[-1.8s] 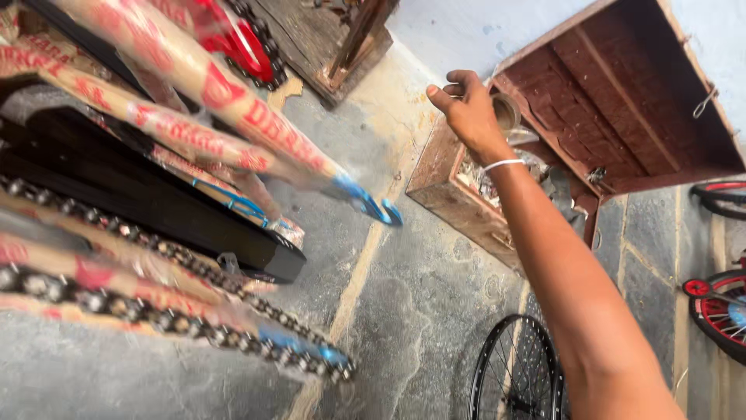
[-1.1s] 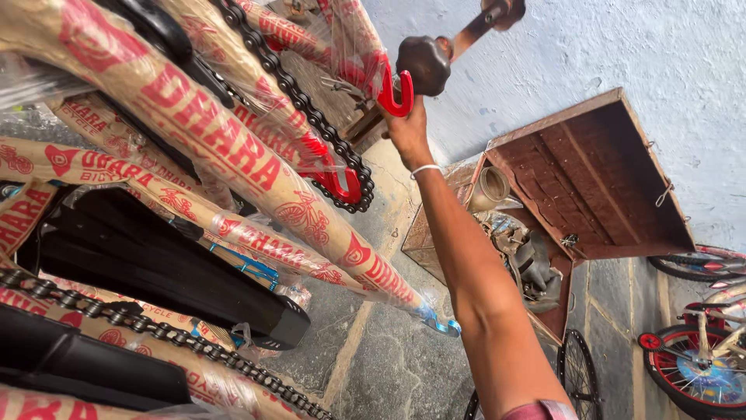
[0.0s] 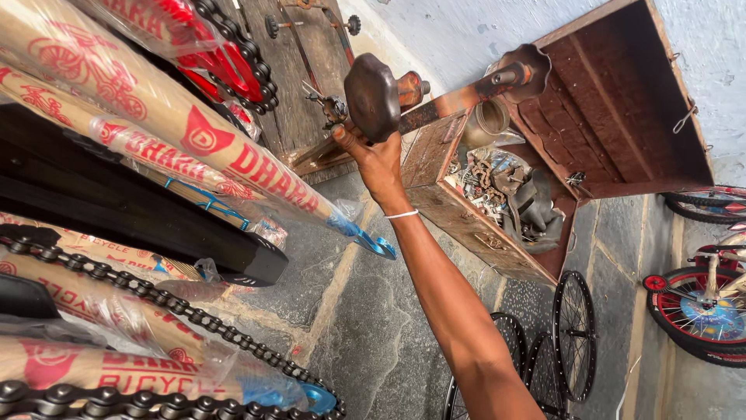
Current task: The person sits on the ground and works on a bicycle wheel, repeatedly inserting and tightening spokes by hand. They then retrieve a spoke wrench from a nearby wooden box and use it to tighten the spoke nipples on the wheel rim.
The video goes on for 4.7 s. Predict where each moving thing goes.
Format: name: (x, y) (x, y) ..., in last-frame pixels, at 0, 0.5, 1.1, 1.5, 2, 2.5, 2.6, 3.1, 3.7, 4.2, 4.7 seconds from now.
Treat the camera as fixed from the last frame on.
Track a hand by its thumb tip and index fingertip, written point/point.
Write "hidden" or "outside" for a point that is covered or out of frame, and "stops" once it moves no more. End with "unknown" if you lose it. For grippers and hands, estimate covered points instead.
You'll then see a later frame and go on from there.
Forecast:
metal wheel truing stand on wooden base: (332, 117) (390, 240) (425, 301) outside outside (397, 416) outside outside outside stops
round metal spoke wrench: (333, 110) (333, 110) (333, 110) (333, 110) (333, 110) (333, 110) (333, 110) (441, 301) (473, 295) (518, 304) (509, 299)
left hand: (172, 360)/(114, 372) (196, 353)/(140, 352) (228, 288)/(174, 283) (288, 268)/(241, 237) (386, 372)/(372, 352) (322, 359)/(320, 338) (338, 383)/(332, 374) outside outside outside outside
right hand: (333, 132)/(345, 125) (396, 293)/(407, 278) (456, 392)/(463, 379) outside outside outside outside outside outside outside outside

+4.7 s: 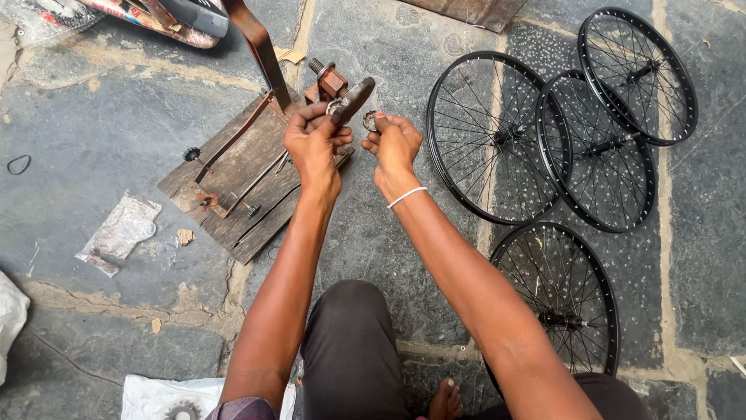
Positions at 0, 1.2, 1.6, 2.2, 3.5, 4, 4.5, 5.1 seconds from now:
round metal spoke wrench: (372, 121) outside outside outside hidden outside outside hidden
black spoked bicycle wheel: (554, 317) (554, 317) (554, 317) (502, 348) (434, 384) (435, 381) (439, 386) (452, 382)
left hand: (330, 116)/(325, 109) (414, 273)/(411, 265) (381, 309)/(384, 321) (455, 323)/(450, 319) (436, 387)/(411, 396) (448, 353)/(436, 350) (449, 364)/(440, 358) (468, 381)/(450, 379)
right hand: (377, 114)/(377, 117) outside outside outside outside outside outside outside

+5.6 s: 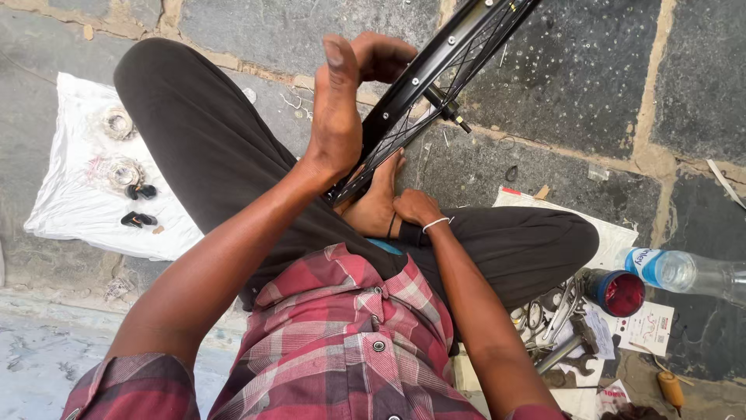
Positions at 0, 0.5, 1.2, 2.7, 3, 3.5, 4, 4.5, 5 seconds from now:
round metal spoke wrench: hidden hidden (421, 144) (319, 149) (315, 136) (318, 140) (313, 117) (297, 129) (291, 133)
black spoked bicycle wheel: (431, 93) (423, 91) (412, 109) (410, 105) (405, 99) stops
left hand: (323, 59)/(408, 67) (375, 186)/(345, 128) (321, 142)/(329, 120) (296, 127)/(294, 123) (292, 120)/(292, 121) (289, 108)/(289, 123) (278, 117)/(279, 131) (271, 115)/(275, 122) (274, 116)/(275, 119)
right hand: (397, 201)/(404, 204) (394, 194)/(398, 196) (409, 160)/(424, 154) (317, 156)/(320, 120) (309, 147)/(315, 110) (311, 153)/(319, 139) (314, 144)/(306, 111) (313, 137)/(304, 119) (289, 144)/(290, 96)

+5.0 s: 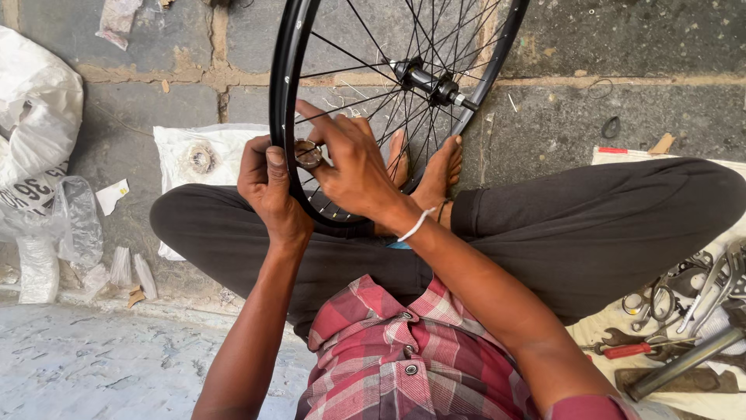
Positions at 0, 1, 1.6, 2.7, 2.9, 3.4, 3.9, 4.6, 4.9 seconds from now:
round metal spoke wrench: (307, 153) (311, 152) (342, 134) (299, 158) (310, 150) (299, 145) (299, 143) (298, 149) (305, 145)
left hand: (273, 153)/(284, 147) (279, 153)/(282, 145) (281, 147)/(301, 169) (261, 147)/(281, 149) (260, 120)/(287, 140) (265, 151)/(280, 150) (266, 153)/(281, 146) (269, 149)/(283, 135) (280, 149)/(294, 134)
right hand: (307, 165)/(296, 114) (311, 161)/(304, 126) (336, 152)/(345, 125) (306, 182)/(309, 161) (309, 168)/(318, 149) (303, 166)/(299, 123) (314, 179)/(311, 141) (314, 173)/(312, 139) (307, 164)/(307, 125)

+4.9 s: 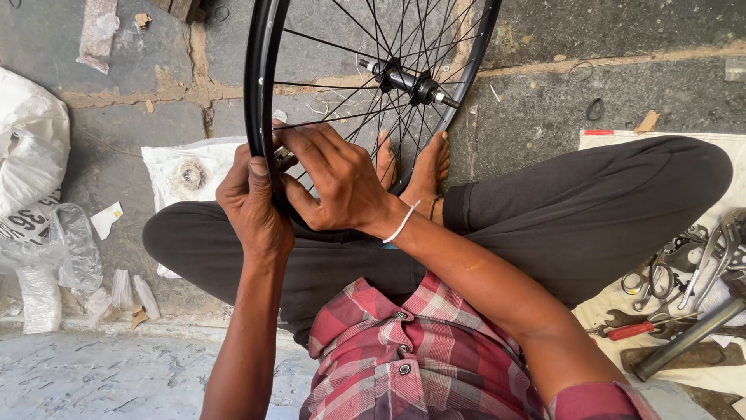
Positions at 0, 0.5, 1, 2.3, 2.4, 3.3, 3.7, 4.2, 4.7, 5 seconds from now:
round metal spoke wrench: (283, 155) (342, 138) (312, 178) (296, 171) (294, 176) (294, 182) (289, 182) (288, 179) (284, 181) (276, 174)
black spoked bicycle wheel: (404, 81) (392, 86) (402, 82) (395, 79) (394, 79) (396, 88) (396, 84) (393, 84) stops
left hand: (259, 161)/(273, 145) (256, 146)/(285, 163) (275, 177)/(287, 176) (263, 173)/(279, 169) (254, 171)/(273, 167) (262, 181)/(273, 183) (260, 183)/(273, 184) (260, 180)/(266, 172) (253, 181)/(265, 182) (246, 176)/(261, 170)
right hand: (287, 173)/(283, 135) (334, 161)/(341, 133) (310, 193)/(311, 159) (300, 197)/(290, 155) (302, 198)/(297, 166) (300, 186)/(290, 170) (294, 178)/(285, 170) (290, 182)/(277, 162) (297, 197)/(281, 166) (288, 185)/(285, 171)

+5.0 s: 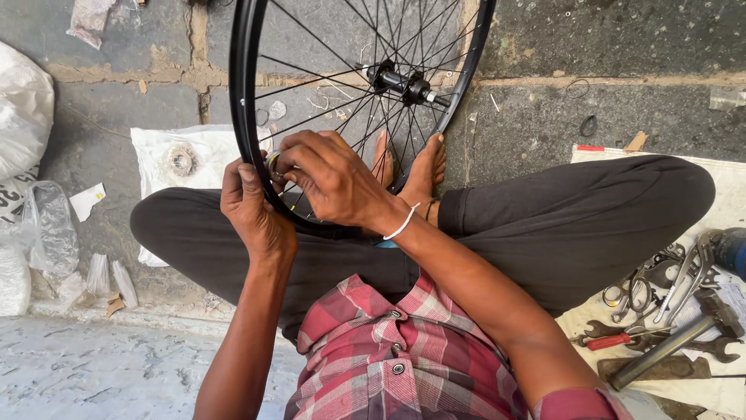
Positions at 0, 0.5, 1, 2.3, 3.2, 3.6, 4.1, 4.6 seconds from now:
round metal spoke wrench: (276, 167) (285, 172) (285, 168) (291, 168) (293, 149) (279, 146) (274, 156) (276, 155)
left hand: (245, 168)/(260, 162) (250, 170)/(263, 171) (252, 165)/(256, 164) (255, 166)/(271, 164) (233, 135)/(260, 151) (243, 156)/(257, 158) (248, 161)/(265, 149) (242, 160)/(251, 140)
right hand: (288, 178)/(285, 164) (298, 177)/(287, 155) (289, 188)/(272, 147) (293, 184)/(282, 143) (292, 169)/(296, 145) (286, 176)/(280, 125) (291, 172)/(282, 136) (293, 174)/(291, 153)

